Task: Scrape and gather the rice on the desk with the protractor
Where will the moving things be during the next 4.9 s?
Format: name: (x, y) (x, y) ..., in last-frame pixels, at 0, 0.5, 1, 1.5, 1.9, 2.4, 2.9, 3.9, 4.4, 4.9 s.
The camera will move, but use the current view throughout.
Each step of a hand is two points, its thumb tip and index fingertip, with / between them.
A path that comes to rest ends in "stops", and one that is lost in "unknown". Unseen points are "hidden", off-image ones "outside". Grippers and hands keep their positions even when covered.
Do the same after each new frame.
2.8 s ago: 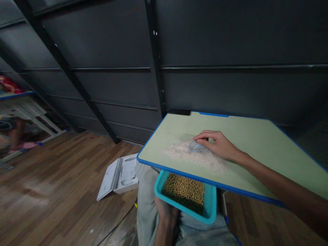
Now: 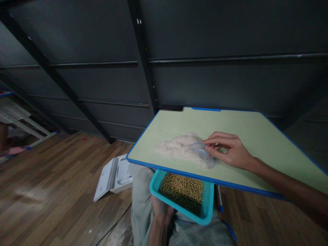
clear plastic protractor: (203, 154) (201, 156) (199, 156) (196, 158) (197, 165) (202, 167) (197, 157) (191, 137) (191, 139) (190, 142)
left hand: (159, 180)/(163, 173) (160, 180)/(163, 174) (162, 181)/(166, 174) (164, 182)/(168, 177) (164, 181)/(166, 176) (164, 181)/(168, 179) (164, 181)/(168, 174) stops
right hand: (208, 149)/(202, 146) (206, 151)/(199, 148) (205, 151)/(198, 147) (203, 155)/(196, 149) (200, 160)/(192, 156) (203, 161)/(195, 159) (205, 154)/(194, 153) (190, 130)/(188, 129) (190, 133)/(188, 133) (188, 135)/(186, 135)

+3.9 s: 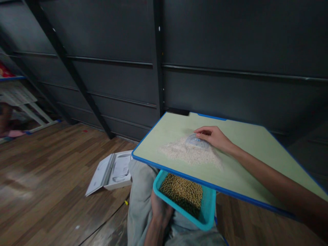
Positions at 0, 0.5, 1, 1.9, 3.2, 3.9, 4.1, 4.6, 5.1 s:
clear plastic protractor: (196, 141) (196, 143) (196, 146) (192, 149) (187, 162) (187, 164) (186, 165) (188, 155) (190, 151)
pile of white rice: (190, 152) (190, 152) (190, 153) (188, 153) (184, 149) (184, 148) (184, 148) (184, 149) (185, 151)
right hand: (196, 135)/(194, 133) (196, 137)/(193, 137) (194, 139)/(192, 139) (193, 142)/(189, 141) (188, 154)/(183, 155) (188, 155)/(182, 155) (187, 157)/(181, 158) (190, 149)/(184, 149) (192, 146)/(187, 145)

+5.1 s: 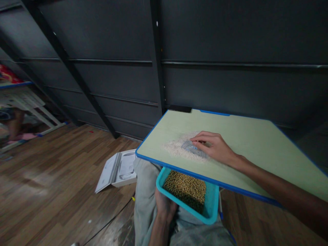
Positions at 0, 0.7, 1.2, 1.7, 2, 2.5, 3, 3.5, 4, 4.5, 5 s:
clear plastic protractor: (193, 148) (199, 141) (206, 134) (198, 136) (200, 138) (171, 119) (161, 131) (155, 146) (182, 125) (182, 132) (181, 134)
teal plastic tub of soybeans: (188, 193) (187, 192) (187, 192) (186, 192) (187, 192) (189, 195) (180, 188) (177, 184) stops
pile of white rice: (188, 148) (192, 149) (192, 148) (193, 149) (193, 149) (195, 151) (195, 151) (195, 151) (195, 151) (196, 148) (196, 148)
left hand: (167, 178)/(173, 172) (167, 179)/(171, 170) (167, 180)/(170, 171) (168, 179)/(170, 172) (168, 179)/(171, 172) (167, 179)/(171, 172) (157, 180)/(160, 174) (153, 180)/(158, 172) (156, 180)/(159, 172) stops
right hand: (195, 143)/(189, 142) (200, 135)/(197, 134) (207, 127)/(205, 126) (200, 132)/(196, 131) (201, 131)/(198, 131) (171, 114)/(168, 114) (158, 126)/(156, 127) (153, 139)/(149, 142) (180, 120)/(177, 120) (182, 128)/(180, 128) (182, 131)/(179, 130)

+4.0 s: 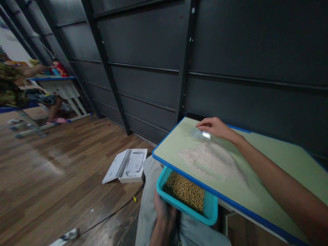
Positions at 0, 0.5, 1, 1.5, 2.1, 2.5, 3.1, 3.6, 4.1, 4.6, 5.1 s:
clear plastic protractor: (200, 134) (198, 140) (198, 142) (194, 146) (198, 144) (199, 169) (199, 173) (208, 158) (205, 159) (203, 161) (201, 166)
pile of white rice: (213, 161) (212, 160) (213, 160) (213, 162) (210, 163) (203, 158) stops
left hand: (165, 184)/(168, 177) (166, 184)/(169, 177) (167, 184)/(169, 176) (168, 184)/(171, 177) (168, 183)/(174, 177) stops
right hand: (198, 128)/(195, 128) (199, 137)/(197, 136) (199, 140)/(196, 138) (195, 143)/(192, 141) (202, 139)/(197, 140) (203, 162)/(196, 160) (201, 166)/(194, 165) (209, 151)/(203, 151) (208, 152)/(202, 152) (206, 154)/(200, 153) (203, 159)/(197, 158)

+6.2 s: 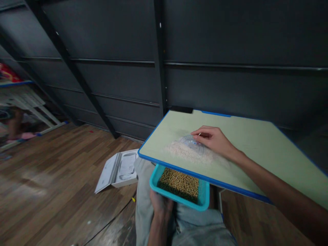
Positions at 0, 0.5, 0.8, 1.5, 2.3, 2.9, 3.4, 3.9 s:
clear plastic protractor: (191, 142) (168, 147) (159, 152) (203, 145) (233, 144) (239, 141) (183, 137) (213, 136)
pile of white rice: (192, 150) (199, 145) (199, 145) (195, 148) (200, 147) (201, 147) (200, 150) (199, 147)
right hand: (194, 138)/(191, 137) (170, 140)/(165, 139) (163, 144)/(157, 145) (204, 138)/(203, 139) (235, 139)/(233, 139) (241, 136)/(240, 136) (185, 131)/(182, 130) (216, 132)/(214, 132)

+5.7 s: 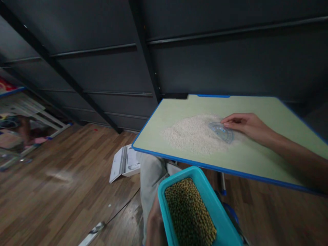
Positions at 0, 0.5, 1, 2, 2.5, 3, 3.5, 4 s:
clear plastic protractor: (222, 131) (229, 119) (242, 110) (291, 91) (319, 90) outside (242, 115) (230, 118)
teal plastic tub of soybeans: hidden hidden (168, 113) (240, 94) (257, 95) (277, 98) stops
pile of white rice: (196, 135) (201, 132) (214, 128) (214, 128) (214, 128) (214, 128) (202, 131) (210, 131)
right hand: (223, 124)/(222, 123) (232, 113)/(232, 111) (248, 105)/(242, 104) (288, 89)/(287, 87) (317, 93)/(316, 92) outside (250, 116)/(244, 111) (231, 120)/(228, 123)

